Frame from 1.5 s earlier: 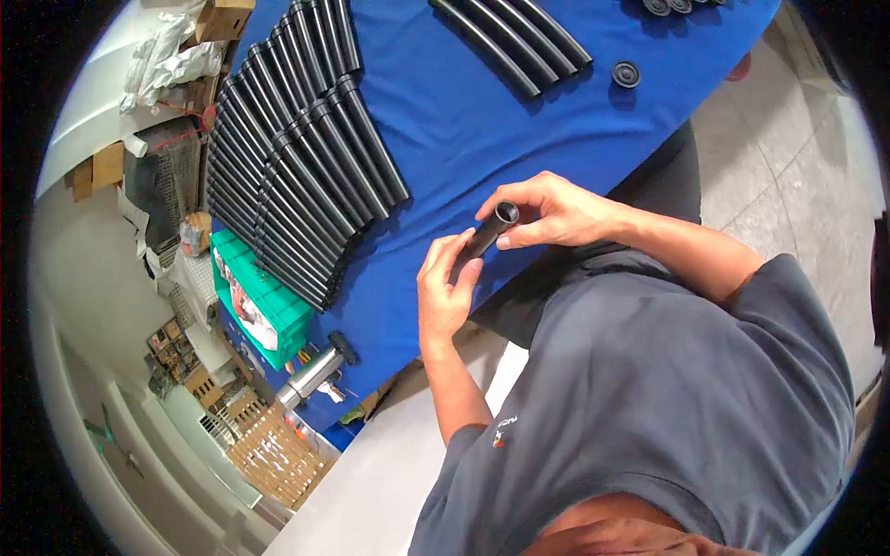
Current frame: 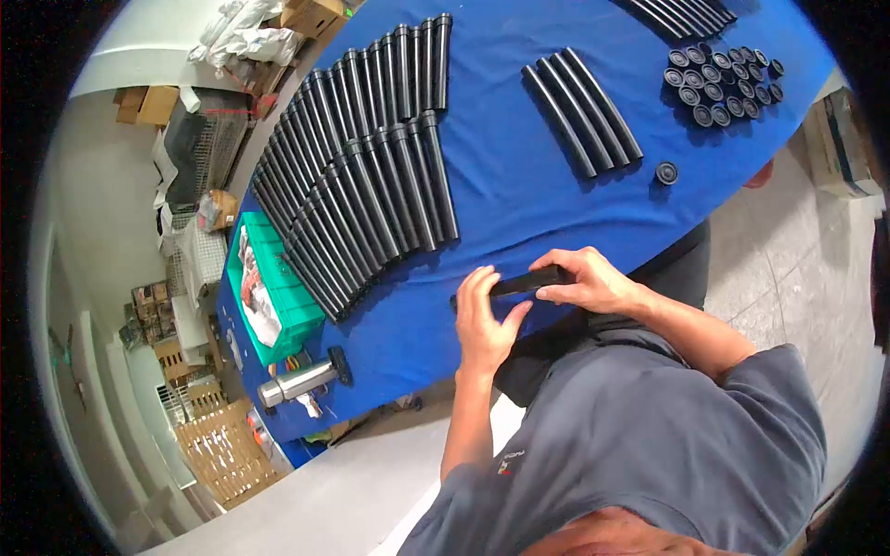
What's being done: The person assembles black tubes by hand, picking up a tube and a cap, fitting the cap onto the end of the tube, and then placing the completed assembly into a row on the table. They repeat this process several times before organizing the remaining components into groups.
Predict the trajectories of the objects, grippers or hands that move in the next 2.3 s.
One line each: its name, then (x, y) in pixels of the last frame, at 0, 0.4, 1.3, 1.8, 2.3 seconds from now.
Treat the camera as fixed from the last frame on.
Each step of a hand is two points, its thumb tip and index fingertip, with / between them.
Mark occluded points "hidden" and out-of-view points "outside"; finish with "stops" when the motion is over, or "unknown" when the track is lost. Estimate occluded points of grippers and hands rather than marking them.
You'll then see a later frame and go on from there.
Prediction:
left hand: (525, 305)/(496, 274) (512, 311)/(509, 288) (509, 310)/(508, 290) (507, 329)/(509, 327) (500, 291)/(498, 264)
right hand: (543, 295)/(533, 268) (543, 309)/(522, 283) (545, 297)/(530, 278) (533, 286)/(537, 273) (554, 289)/(569, 260)

